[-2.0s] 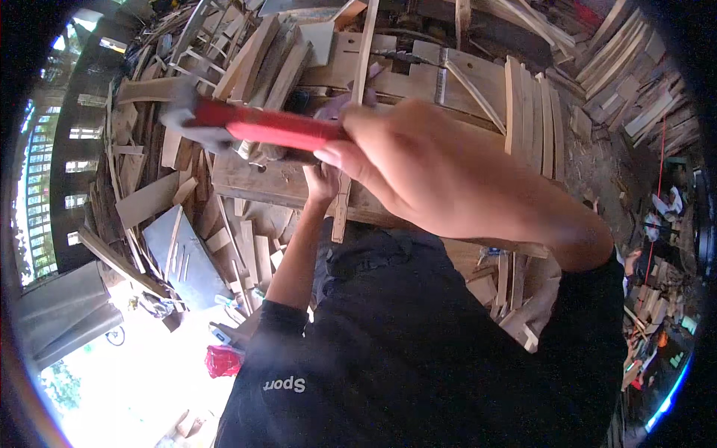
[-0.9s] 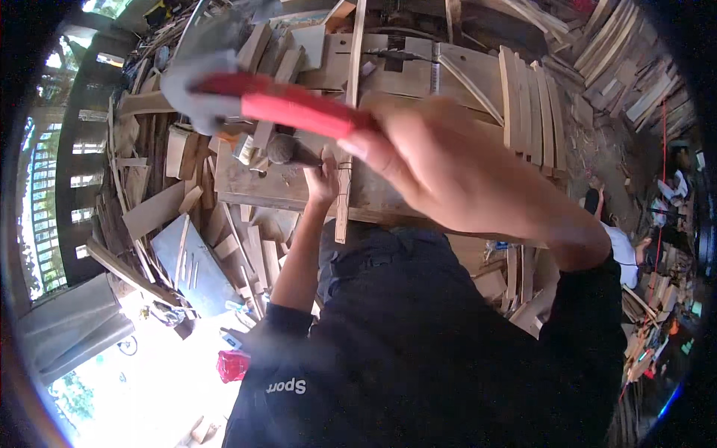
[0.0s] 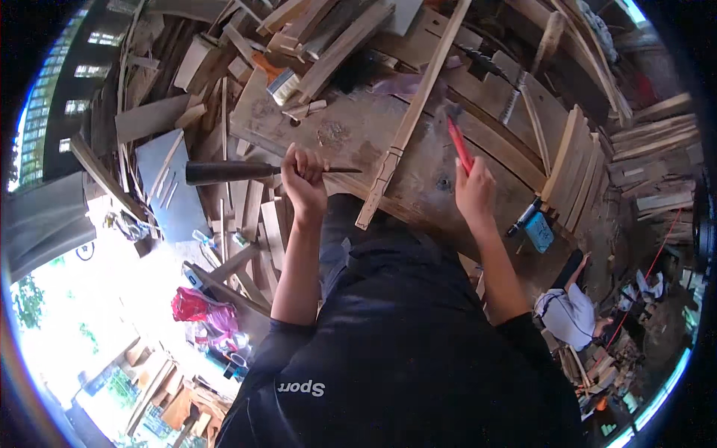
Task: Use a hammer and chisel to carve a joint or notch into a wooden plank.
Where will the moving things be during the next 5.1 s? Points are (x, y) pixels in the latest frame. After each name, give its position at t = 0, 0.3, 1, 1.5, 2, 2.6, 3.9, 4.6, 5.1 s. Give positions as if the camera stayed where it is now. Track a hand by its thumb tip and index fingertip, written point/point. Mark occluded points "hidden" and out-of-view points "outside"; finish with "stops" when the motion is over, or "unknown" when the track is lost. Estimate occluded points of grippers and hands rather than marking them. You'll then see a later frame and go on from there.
red and black claw hammer: (462, 148) (472, 158) (478, 165) stops
wooden-handled chisel: (267, 170) (257, 166) (310, 136) (341, 124) (332, 128) (321, 125) (329, 119) (341, 118) (339, 121)
left hand: (292, 149)/(299, 171) (285, 166)/(290, 177) (336, 132)/(333, 138) (379, 115)/(366, 132) (362, 108)/(354, 127) (329, 97)/(325, 123) (341, 92)/(340, 118) (360, 97)/(358, 117) (360, 99)/(355, 118)
right hand: (458, 160)/(472, 167) (468, 166)/(484, 166) (376, 182)/(410, 142) stops

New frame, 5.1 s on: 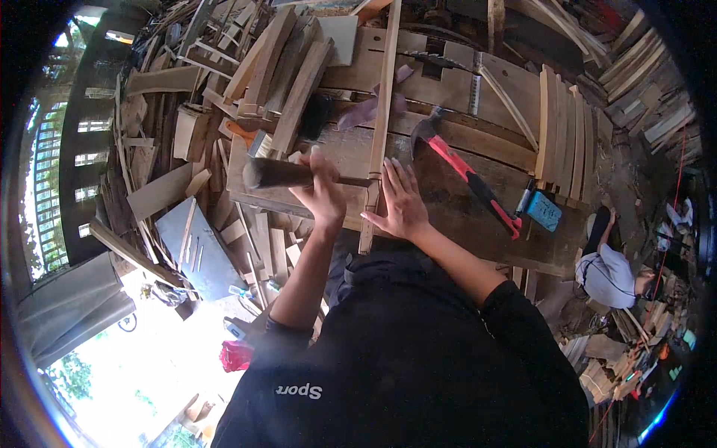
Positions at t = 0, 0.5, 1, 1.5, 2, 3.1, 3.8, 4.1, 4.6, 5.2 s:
wooden-handled chisel: (305, 176) (279, 190) (287, 198) (304, 196) (288, 177) (291, 184) (296, 198) (298, 195) (303, 177) (369, 147)
left hand: (316, 151)/(318, 168) (273, 179)/(284, 184) (301, 189)/(300, 181) (322, 175)/(312, 180) (303, 155)/(304, 167) (303, 161)/(308, 176) (299, 172)/(302, 193) (299, 170)/(303, 189) (310, 161)/(310, 165) (396, 163)/(387, 151)

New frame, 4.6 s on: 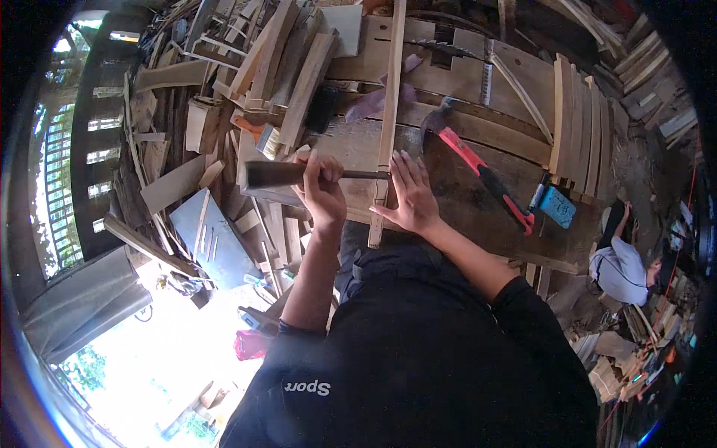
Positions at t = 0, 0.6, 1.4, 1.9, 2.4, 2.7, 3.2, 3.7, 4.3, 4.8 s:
wooden-handled chisel: (309, 174) (373, 145) (414, 160) (453, 147) (463, 152) (443, 162) (455, 151) (464, 155) (440, 167) (394, 173)
left hand: (315, 157)/(316, 162) (402, 160)/(394, 147) (390, 191)/(379, 170) stops
right hand: (377, 207)/(396, 161) (379, 181)/(377, 103) (429, 108)/(443, 122) (499, 101)/(503, 126) (513, 115)/(512, 126) (478, 127)/(480, 133) (504, 112)/(507, 133) (520, 126)/(518, 142) (462, 128)/(463, 132) (393, 144)/(408, 133)

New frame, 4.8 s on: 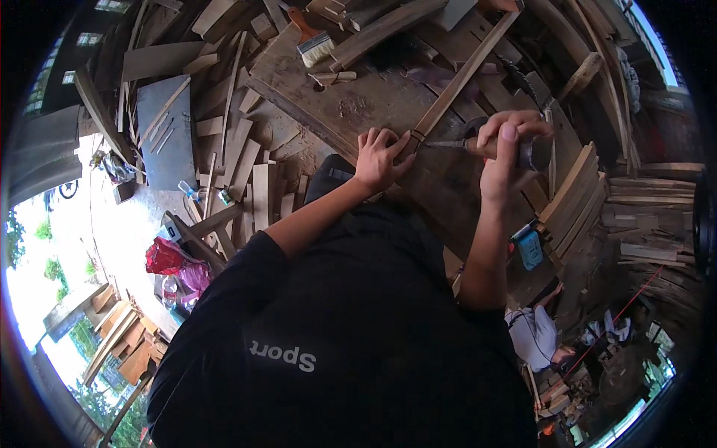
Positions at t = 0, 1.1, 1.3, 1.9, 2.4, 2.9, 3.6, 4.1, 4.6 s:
wooden-handled chisel: (487, 146) (483, 161) (484, 161) (483, 161) (483, 163) (485, 165) (484, 164) (482, 163) (479, 157)
right hand: (511, 124)/(517, 124) (504, 170)/(495, 163) (511, 173)/(500, 164) (506, 178)/(498, 167) (500, 181)/(494, 169) (502, 183)/(495, 170) (500, 180)/(495, 167) (499, 179)/(493, 167) (492, 169)/(488, 163)

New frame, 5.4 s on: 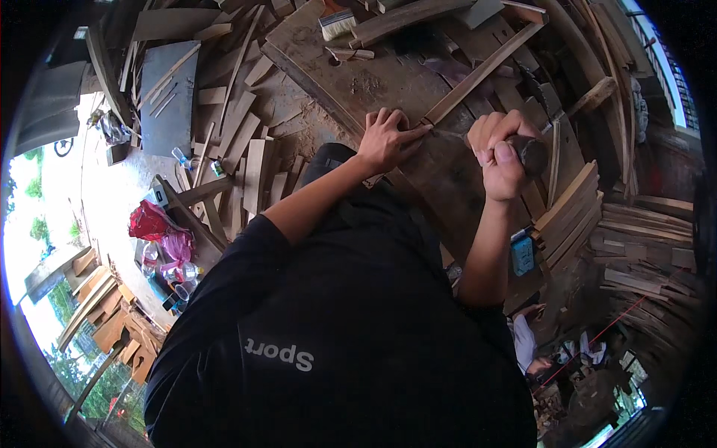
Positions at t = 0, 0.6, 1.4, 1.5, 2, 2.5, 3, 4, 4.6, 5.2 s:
red and black claw hammer: (486, 120) (486, 120) (486, 120) (486, 120) (537, 177) (508, 169) (512, 24) (281, 112) (365, 104) (397, 151)
wooden-handled chisel: (495, 144) (493, 145) (494, 147) (496, 152) (509, 152) (502, 164) (462, 162) (493, 140) (495, 142) (480, 131)
left hand: (416, 143)/(430, 128) (417, 142)/(431, 125) (422, 134)/(426, 106) (448, 127)/(460, 107) (469, 145)/(513, 156) (513, 142)/(503, 137) outside (305, 132)/(307, 139) (353, 134)/(363, 131) (339, 191)/(332, 172)
right hand: (498, 144)/(496, 145) (493, 149)/(494, 147) (467, 143)/(477, 145) (466, 146)/(479, 149) (486, 146)/(489, 149) (472, 160)/(486, 162) (428, 165)/(450, 157) (473, 141)/(478, 143) (468, 132)/(477, 141) (456, 107)/(466, 122)

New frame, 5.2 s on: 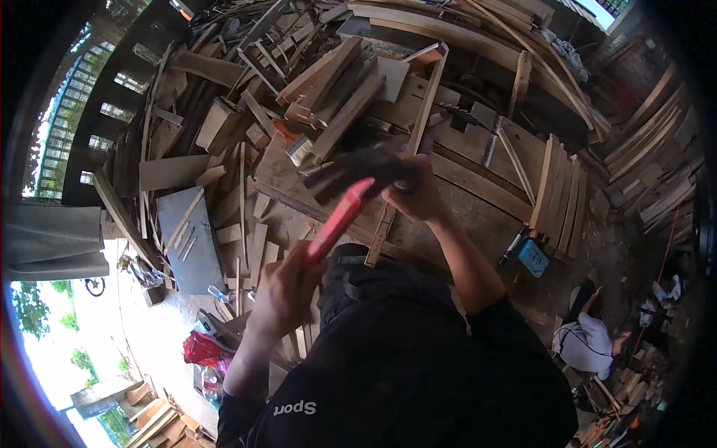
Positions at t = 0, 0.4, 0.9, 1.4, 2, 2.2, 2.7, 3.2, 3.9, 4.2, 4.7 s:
red and black claw hammer: (334, 227) (332, 235) (308, 227) (325, 227) (323, 243) (322, 236) (312, 237) (327, 238) (320, 263) (325, 243) (333, 260)
left hand: (321, 266)/(314, 256) (320, 265)/(315, 260) (302, 259)/(295, 252) (321, 262)/(310, 257) (319, 274)/(307, 267) (316, 270)/(303, 264) (306, 267)/(296, 260) (316, 269)/(305, 265) (322, 284)/(312, 276) (319, 269)/(306, 264) (323, 277)/(313, 271)
right hand: (379, 179)/(393, 185) (366, 186)/(378, 186) (365, 187)/(380, 188) (371, 184)/(390, 188) (375, 188)/(388, 187) (373, 183)/(389, 187) (378, 184)/(396, 190) (377, 186)/(397, 191) (380, 176)/(390, 178) (382, 174)/(389, 178) (374, 184)/(390, 190)

